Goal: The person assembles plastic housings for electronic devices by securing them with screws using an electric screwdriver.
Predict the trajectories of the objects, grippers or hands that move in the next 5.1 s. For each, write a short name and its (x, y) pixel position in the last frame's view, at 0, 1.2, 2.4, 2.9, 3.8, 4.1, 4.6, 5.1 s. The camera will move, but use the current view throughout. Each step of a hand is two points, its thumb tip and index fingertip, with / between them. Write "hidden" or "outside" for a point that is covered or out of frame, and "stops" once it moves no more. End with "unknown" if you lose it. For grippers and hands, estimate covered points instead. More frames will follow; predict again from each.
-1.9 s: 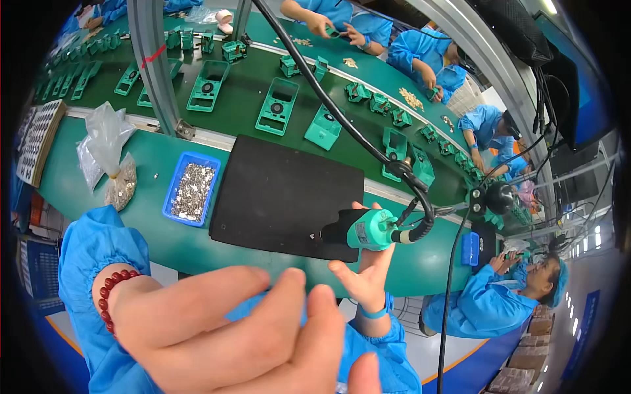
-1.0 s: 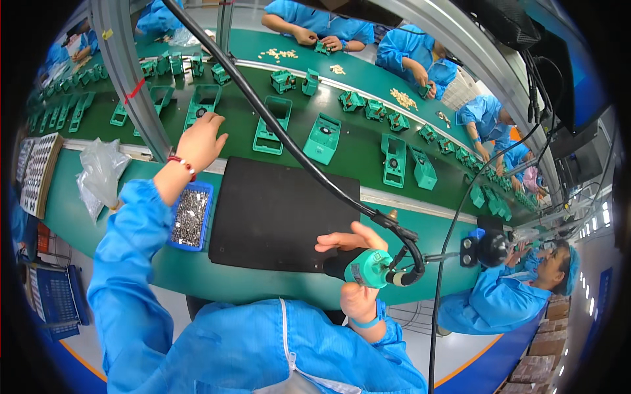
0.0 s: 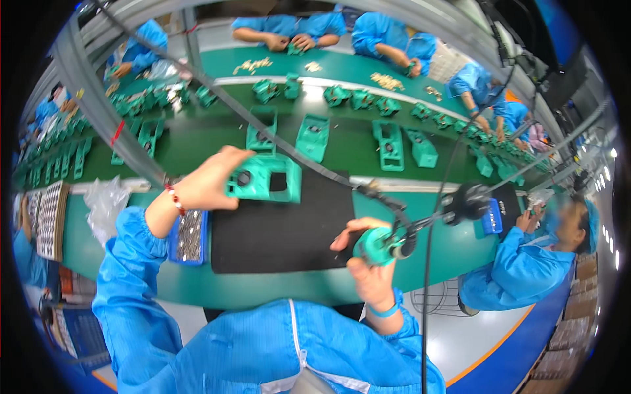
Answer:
green and black electric screwdriver: (373, 246) (334, 277) (313, 267) (316, 257) (312, 288) (316, 289) (316, 250) (319, 244)
green plastic housing: (264, 179) (266, 266) (261, 261) (271, 262) (267, 263) stops
left hand: (235, 197)/(248, 155) (192, 239)/(191, 239) (268, 278)/(270, 271) (282, 285)/(283, 277) (290, 290)/(283, 284) (288, 290)/(283, 283) (184, 230)/(183, 223) (191, 235)/(189, 233)
right hand: (341, 265)/(353, 222) (293, 277)/(303, 260) (279, 266)/(293, 257) (282, 259)/(293, 250) (282, 299)/(288, 275) (283, 303)/(282, 277) (283, 248)/(292, 237) (284, 242)/(293, 235)

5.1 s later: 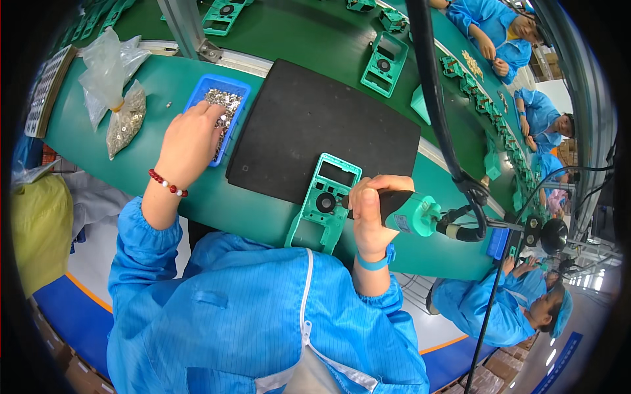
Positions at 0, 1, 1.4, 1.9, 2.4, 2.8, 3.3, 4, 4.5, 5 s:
green and black electric screwdriver: (406, 211) (414, 218) (408, 212) (446, 268) (440, 277) (436, 270) (432, 267) (400, 224) (392, 214) (388, 202)
green plastic housing: (324, 203) (324, 203) (340, 211) (341, 216) (342, 215) (343, 213) (345, 213) (339, 211) stops
left hand: (218, 126)/(217, 123) (299, 186)/(295, 181) (336, 236)/(342, 225) (336, 235)/(336, 227) (340, 236)/(337, 227) (344, 240)/(341, 231) (341, 247)/(339, 228) (324, 266)/(319, 259) stops
right hand: (365, 188)/(376, 184) (373, 200)/(381, 196) (365, 200)/(383, 192) (412, 261)/(417, 237) (394, 273)/(404, 243) (382, 262)/(402, 243) (377, 252)/(398, 234) (353, 203)/(370, 195) (343, 194)/(360, 189) (336, 187)/(354, 182)

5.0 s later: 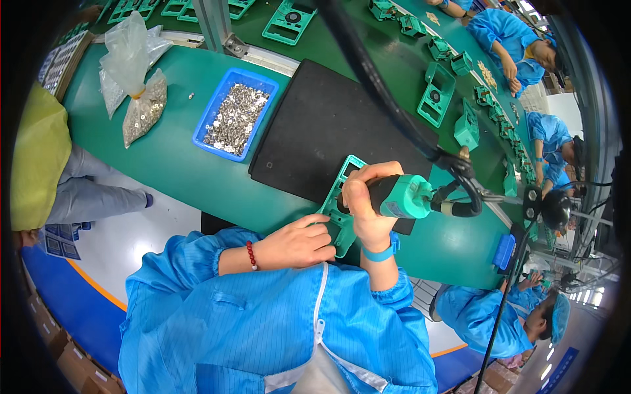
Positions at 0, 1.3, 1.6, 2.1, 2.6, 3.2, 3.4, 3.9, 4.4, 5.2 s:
green and black electric screwdriver: (394, 196) (467, 210) (446, 198) (432, 193) (434, 194) (426, 196) (422, 196) (415, 199) (413, 198) (423, 171)
green plastic housing: (344, 203) (388, 210) (443, 135) (421, 75) (419, 71) (443, 88) stops
green plastic housing: hidden outside outside outside outside outside outside outside outside (349, 194)
left hand: (329, 259)/(324, 252) (330, 252)/(336, 245) (360, 177)/(364, 165) (386, 95)/(388, 86) (381, 94)/(392, 81) (357, 149)/(368, 118) (352, 152)/(368, 120) (275, 14)/outside outside (302, 193)/(311, 188)
right hand: (345, 180)/(363, 175) (449, 195)/(463, 181) (429, 185)/(442, 173) (406, 182)/(419, 173) (408, 181)/(416, 175) (403, 180)/(417, 174) (399, 179)/(412, 174) (384, 178)/(403, 175) (384, 176)/(400, 174) (394, 159)/(404, 156)

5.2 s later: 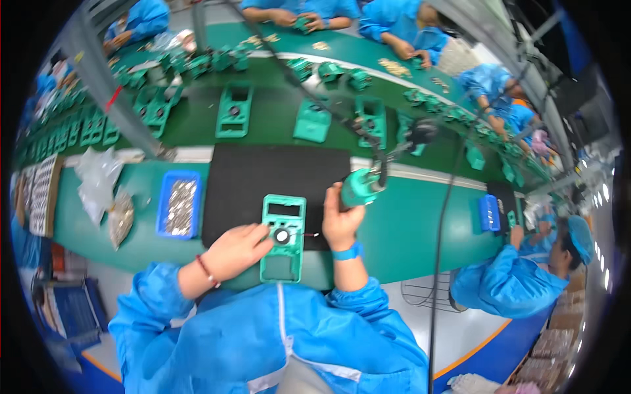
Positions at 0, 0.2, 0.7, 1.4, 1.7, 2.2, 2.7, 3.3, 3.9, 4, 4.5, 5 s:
green and black electric screwdriver: (357, 188) (360, 197) (371, 213) (350, 223) (354, 225) (346, 223) (337, 225) (337, 222) (359, 217) (360, 216) (368, 222) (376, 217)
left hand: (259, 251)/(263, 245) (258, 252)/(267, 241) (196, 217)/(202, 208) (260, 293)/(267, 284) (175, 207)/(176, 196) (182, 216)/(183, 213) (184, 208)/(184, 206) (179, 210)/(181, 207) (207, 210)/(205, 206) (203, 212)/(200, 207) (134, 205)/(130, 205) (92, 209)/(96, 210)
right hand: (325, 191)/(334, 185) (328, 198)/(337, 185) (320, 215)/(342, 184) (320, 250)/(347, 185) (313, 241)/(343, 197) (306, 237)/(332, 197) (298, 237)/(319, 201) (298, 238)/(315, 202) (333, 222)/(340, 193) (334, 221)/(340, 192) (345, 222)/(349, 198) (348, 217)/(345, 218)

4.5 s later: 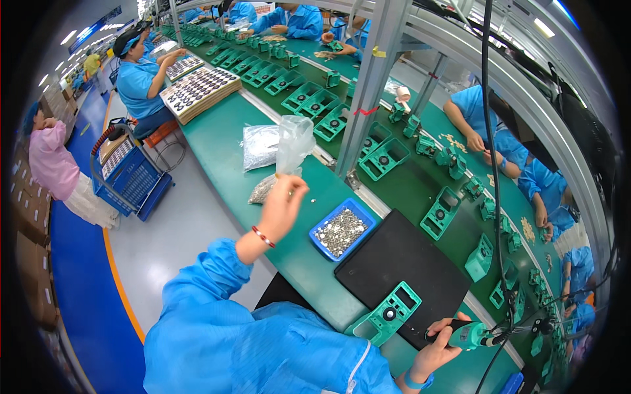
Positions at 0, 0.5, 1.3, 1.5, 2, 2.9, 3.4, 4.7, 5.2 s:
green and black electric screwdriver: (460, 334) (465, 334) (464, 329) (460, 327) (459, 328) (444, 331) (439, 325) (421, 327) (431, 331)
green plastic housing: (386, 315) (386, 315) (386, 315) (386, 315) (386, 315) (392, 310) hidden (389, 291) (391, 304)
tied plastic bag of screws: (283, 172) (283, 172) (294, 192) (294, 190) stops
left hand: (305, 190)/(302, 186) (245, 148)/(247, 152) (309, 196)/(301, 196) (306, 184)/(304, 183) (350, 252)/(359, 253) (382, 325)/(381, 331) (377, 322)/(381, 321) (384, 337)/(391, 333) (378, 331)/(390, 321)
right hand: (449, 325)/(460, 312) (451, 323)/(445, 323) (447, 318)/(455, 310) (447, 316)/(453, 312) (445, 317)/(455, 304) (414, 323)/(437, 308) (423, 328)/(441, 314) (401, 333)/(422, 310) (407, 323)/(421, 311)

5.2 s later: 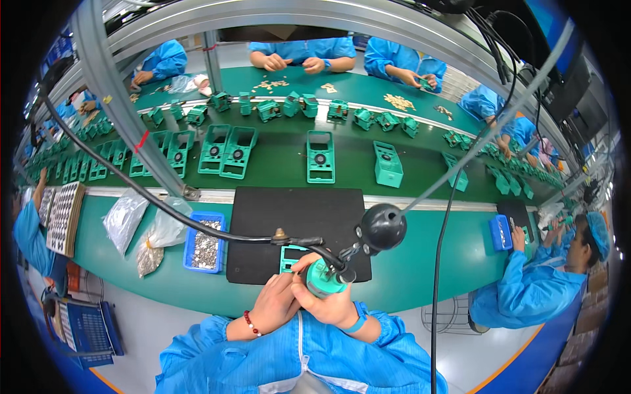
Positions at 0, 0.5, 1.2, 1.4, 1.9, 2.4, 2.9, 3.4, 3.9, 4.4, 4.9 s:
green and black electric screwdriver: (323, 277) (363, 252) (360, 266) (349, 267) (335, 259) (332, 256) (333, 253) (334, 269) (323, 291) (320, 291) (326, 276)
left hand: (304, 298)/(304, 283) (201, 246)/(201, 244) (209, 248)/(205, 246) (212, 246)/(208, 245) (240, 268)/(239, 263) (290, 298)/(287, 288) (305, 299)/(296, 291) (303, 298)/(300, 289) (304, 301)/(295, 290) (304, 301)/(296, 285) (298, 296)/(299, 279)
right hand: (290, 287)/(296, 267) (329, 257)/(339, 240) (334, 270)/(339, 248) (320, 273)/(325, 251) (304, 259)/(314, 246) (299, 258)/(308, 247) (299, 256)/(309, 248) (304, 272)/(313, 254) (293, 301)/(306, 278) (291, 299)/(302, 277) (299, 275)/(309, 262)

